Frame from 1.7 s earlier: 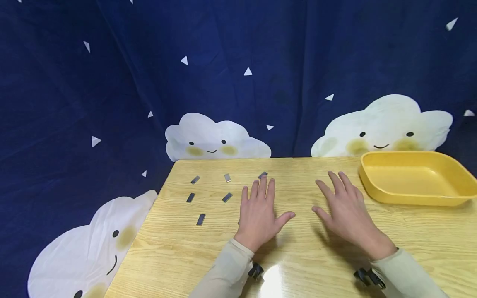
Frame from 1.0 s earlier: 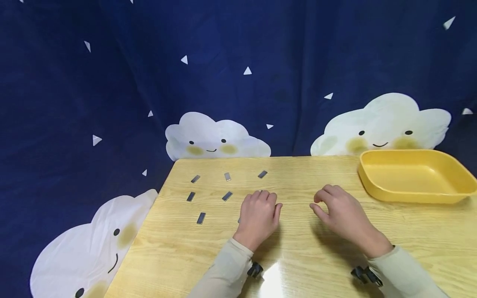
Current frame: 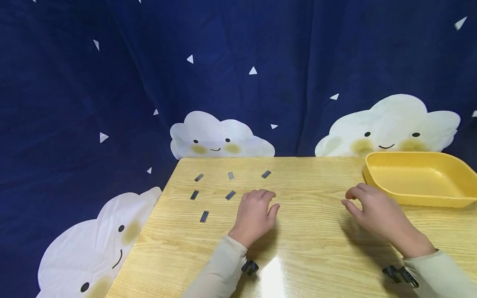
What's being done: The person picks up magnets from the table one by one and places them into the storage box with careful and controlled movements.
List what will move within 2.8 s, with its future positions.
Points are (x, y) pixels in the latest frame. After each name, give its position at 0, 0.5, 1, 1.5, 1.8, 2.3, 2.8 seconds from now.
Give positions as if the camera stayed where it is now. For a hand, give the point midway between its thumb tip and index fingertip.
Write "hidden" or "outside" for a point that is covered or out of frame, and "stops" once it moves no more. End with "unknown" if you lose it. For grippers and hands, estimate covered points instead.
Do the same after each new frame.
left hand: (278, 200) (273, 200) (270, 201) (269, 202) (267, 201) stops
right hand: (347, 202) (356, 202) (358, 198) (386, 191) (401, 190) (410, 188) (415, 185)

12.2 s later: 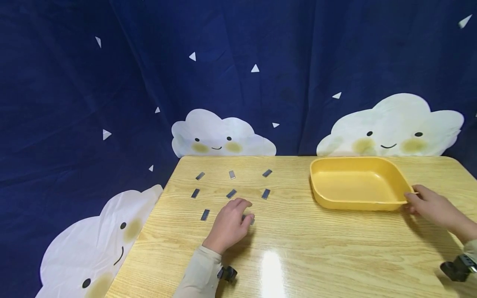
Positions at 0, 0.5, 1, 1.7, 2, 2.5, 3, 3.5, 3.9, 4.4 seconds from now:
yellow plastic storage box: hidden (354, 184) (347, 186) (337, 189) (333, 191) stops

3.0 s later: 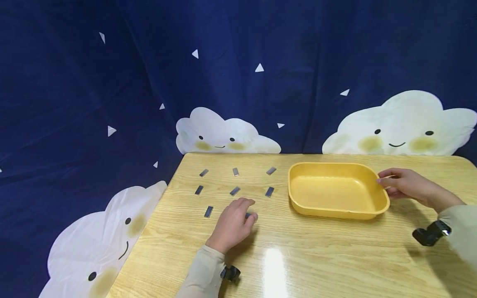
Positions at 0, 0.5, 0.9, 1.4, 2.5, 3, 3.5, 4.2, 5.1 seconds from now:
yellow plastic storage box: (338, 190) (338, 191) (338, 191) (338, 191) hidden (335, 195) (332, 199) (328, 204) (325, 206)

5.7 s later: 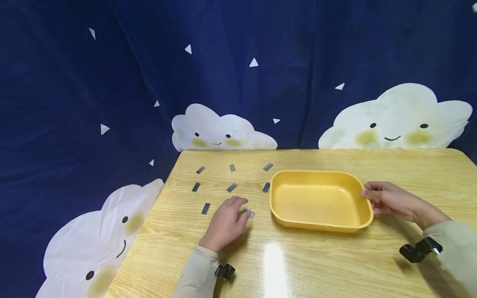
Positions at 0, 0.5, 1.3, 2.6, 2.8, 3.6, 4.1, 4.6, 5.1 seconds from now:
small rectangular silver magnet: (206, 209) (206, 209) (206, 209) (206, 205) (206, 205) (207, 205) (209, 204) (223, 190) (256, 178)
left hand: (251, 206) (246, 207) (212, 203) (209, 208) (208, 209) (207, 209) (208, 206) (225, 193) (257, 181)

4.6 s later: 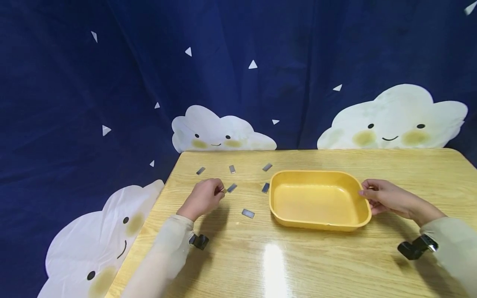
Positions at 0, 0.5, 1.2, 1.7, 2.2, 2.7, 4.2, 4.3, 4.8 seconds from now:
small rectangular silver magnet: (223, 190) (256, 178) (282, 169) (290, 173) (307, 175) (314, 180) (331, 188) (332, 189) (335, 193)
left hand: (225, 193) (257, 181) (283, 171) (291, 174) (306, 178) (315, 182) (328, 187) stops

